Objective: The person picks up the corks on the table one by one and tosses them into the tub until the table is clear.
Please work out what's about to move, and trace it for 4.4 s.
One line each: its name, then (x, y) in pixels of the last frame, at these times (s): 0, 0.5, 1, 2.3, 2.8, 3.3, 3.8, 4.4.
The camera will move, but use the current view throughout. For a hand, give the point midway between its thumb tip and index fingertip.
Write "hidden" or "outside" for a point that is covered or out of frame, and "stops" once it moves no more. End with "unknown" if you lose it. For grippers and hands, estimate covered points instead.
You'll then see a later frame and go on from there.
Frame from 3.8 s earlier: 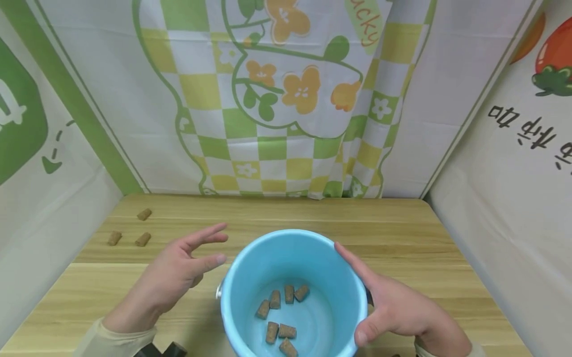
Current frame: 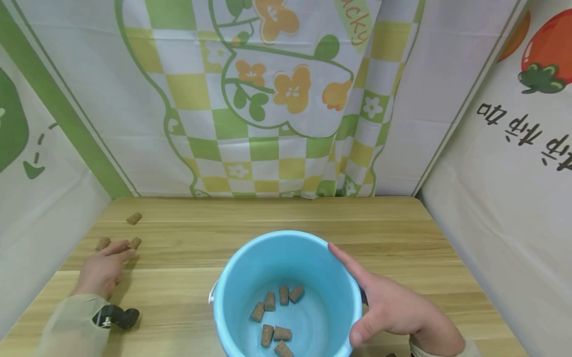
brown cork: (134, 244) (140, 247) (140, 247) (155, 252) (166, 240) (174, 235) (190, 236) (216, 243)
left hand: (127, 244) (134, 245) (134, 244) (147, 247) (158, 235) (166, 232) (177, 233) (205, 241)

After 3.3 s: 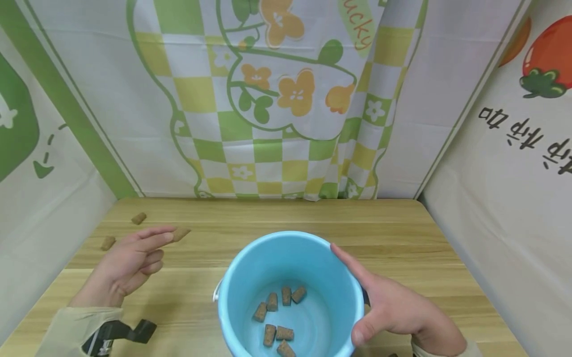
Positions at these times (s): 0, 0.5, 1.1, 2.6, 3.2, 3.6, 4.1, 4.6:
brown cork: (181, 234) (197, 234) (222, 241) (278, 271) (277, 291) stops
left hand: (172, 231) (183, 231) (211, 240) (264, 259) (252, 243) (228, 231) (157, 201) (112, 206)

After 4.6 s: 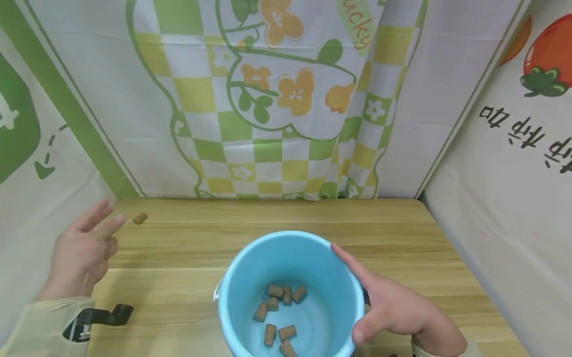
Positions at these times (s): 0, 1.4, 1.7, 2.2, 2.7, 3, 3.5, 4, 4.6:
brown cork: (109, 243) (109, 243) (109, 243) (112, 242) (115, 241) (116, 241) (121, 241) (125, 242) (142, 252)
left hand: (112, 206) (101, 240) (103, 240) (110, 237) stops

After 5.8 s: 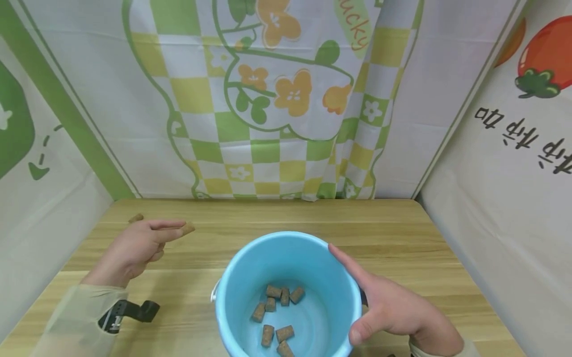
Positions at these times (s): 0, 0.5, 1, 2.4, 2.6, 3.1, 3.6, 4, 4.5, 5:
brown cork: (186, 229) (209, 228) (234, 230) (289, 259) (295, 262) (270, 316) stops
left hand: (180, 225) (203, 225) (227, 227) (280, 255) (286, 252) (271, 234) (226, 203) (176, 184) (124, 197) (113, 234)

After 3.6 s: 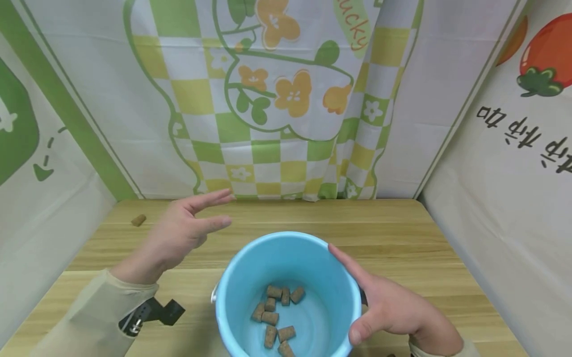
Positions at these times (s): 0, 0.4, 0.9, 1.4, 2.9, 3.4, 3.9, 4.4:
brown cork: (139, 220) (139, 220) (139, 220) (139, 220) (139, 220) (146, 218) (149, 220) (164, 226)
left hand: (227, 203) (177, 185) (126, 198) (116, 234) (138, 215) (140, 215) (143, 218) (157, 224)

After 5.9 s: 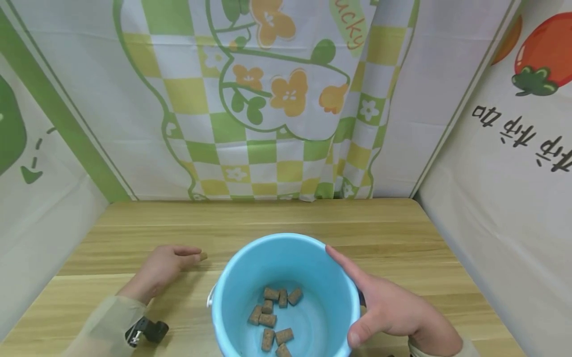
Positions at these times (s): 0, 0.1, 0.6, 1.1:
brown cork: (200, 257) (203, 254) (207, 238) hidden
left hand: (198, 251) (200, 248) (203, 233) unknown

